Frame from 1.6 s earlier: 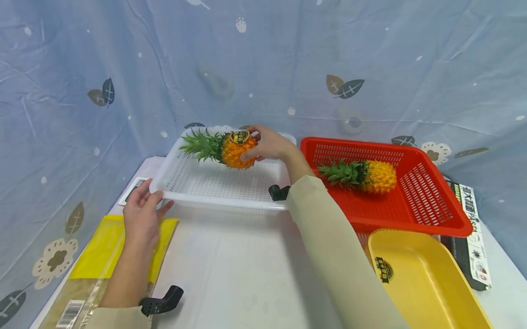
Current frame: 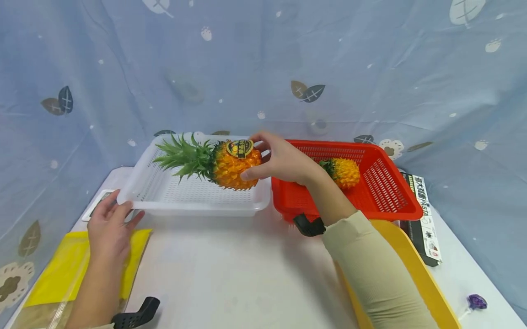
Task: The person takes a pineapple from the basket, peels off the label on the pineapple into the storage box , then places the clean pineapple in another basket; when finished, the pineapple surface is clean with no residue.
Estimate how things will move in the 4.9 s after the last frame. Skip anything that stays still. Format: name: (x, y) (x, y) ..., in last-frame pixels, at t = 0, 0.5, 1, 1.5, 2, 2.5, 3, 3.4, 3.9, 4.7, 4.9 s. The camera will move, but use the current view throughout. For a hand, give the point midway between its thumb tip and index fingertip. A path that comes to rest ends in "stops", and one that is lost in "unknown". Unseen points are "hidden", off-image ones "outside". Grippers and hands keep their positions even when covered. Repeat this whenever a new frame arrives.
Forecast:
orange pineapple with green crown: (226, 164) (239, 183) (256, 213) (263, 240) (263, 249) stops
round black and yellow label sticker: (240, 148) (257, 169) (275, 200) (280, 228) (279, 238) (275, 242) stops
left hand: (126, 193) (127, 193) (127, 193) (127, 192) (127, 192) (127, 192) (127, 192) (127, 191) (103, 192) (193, 209) (213, 222)
right hand: (246, 157) (262, 180) (279, 211) (284, 240) (284, 249) (282, 248) (278, 250) stops

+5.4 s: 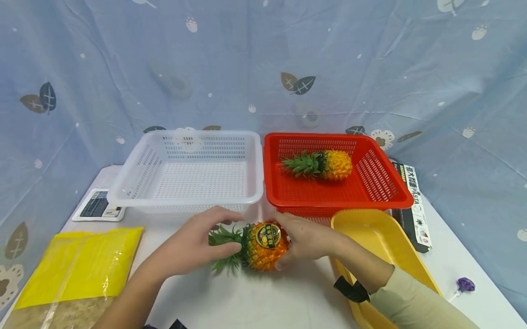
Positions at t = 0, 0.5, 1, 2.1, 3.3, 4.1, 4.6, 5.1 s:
round black and yellow label sticker: (268, 236) (268, 236) (268, 238) (271, 238) (323, 237) (355, 240) (366, 242) (370, 251)
left hand: (244, 235) (259, 245) stops
right hand: (271, 246) (272, 247) (273, 230) (275, 233) (327, 230) (361, 231) (371, 235) (371, 245)

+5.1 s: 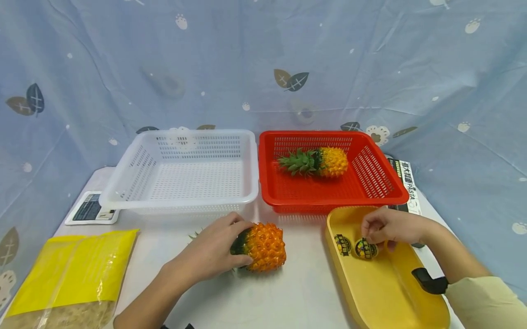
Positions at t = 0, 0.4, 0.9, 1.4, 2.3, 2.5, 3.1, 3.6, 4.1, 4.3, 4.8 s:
right hand: (368, 242) (366, 241) (363, 243) (363, 245) (342, 227) (332, 224) (294, 224) (266, 241) (260, 247) stops

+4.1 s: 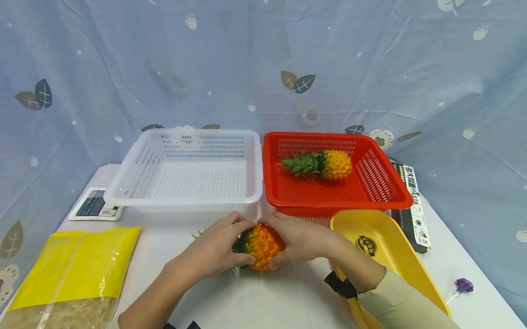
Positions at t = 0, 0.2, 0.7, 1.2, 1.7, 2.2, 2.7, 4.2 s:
orange pineapple with green crown: (255, 247) (255, 247) (255, 247) (262, 244) (284, 228) (311, 211) (343, 183) (336, 184)
left hand: (256, 246) (257, 246) (256, 247) (241, 239) (194, 214) (148, 206) (108, 195) (112, 185)
right hand: (264, 248) (265, 248) (265, 248) (276, 243) (300, 226) (332, 210) (362, 180) (352, 185)

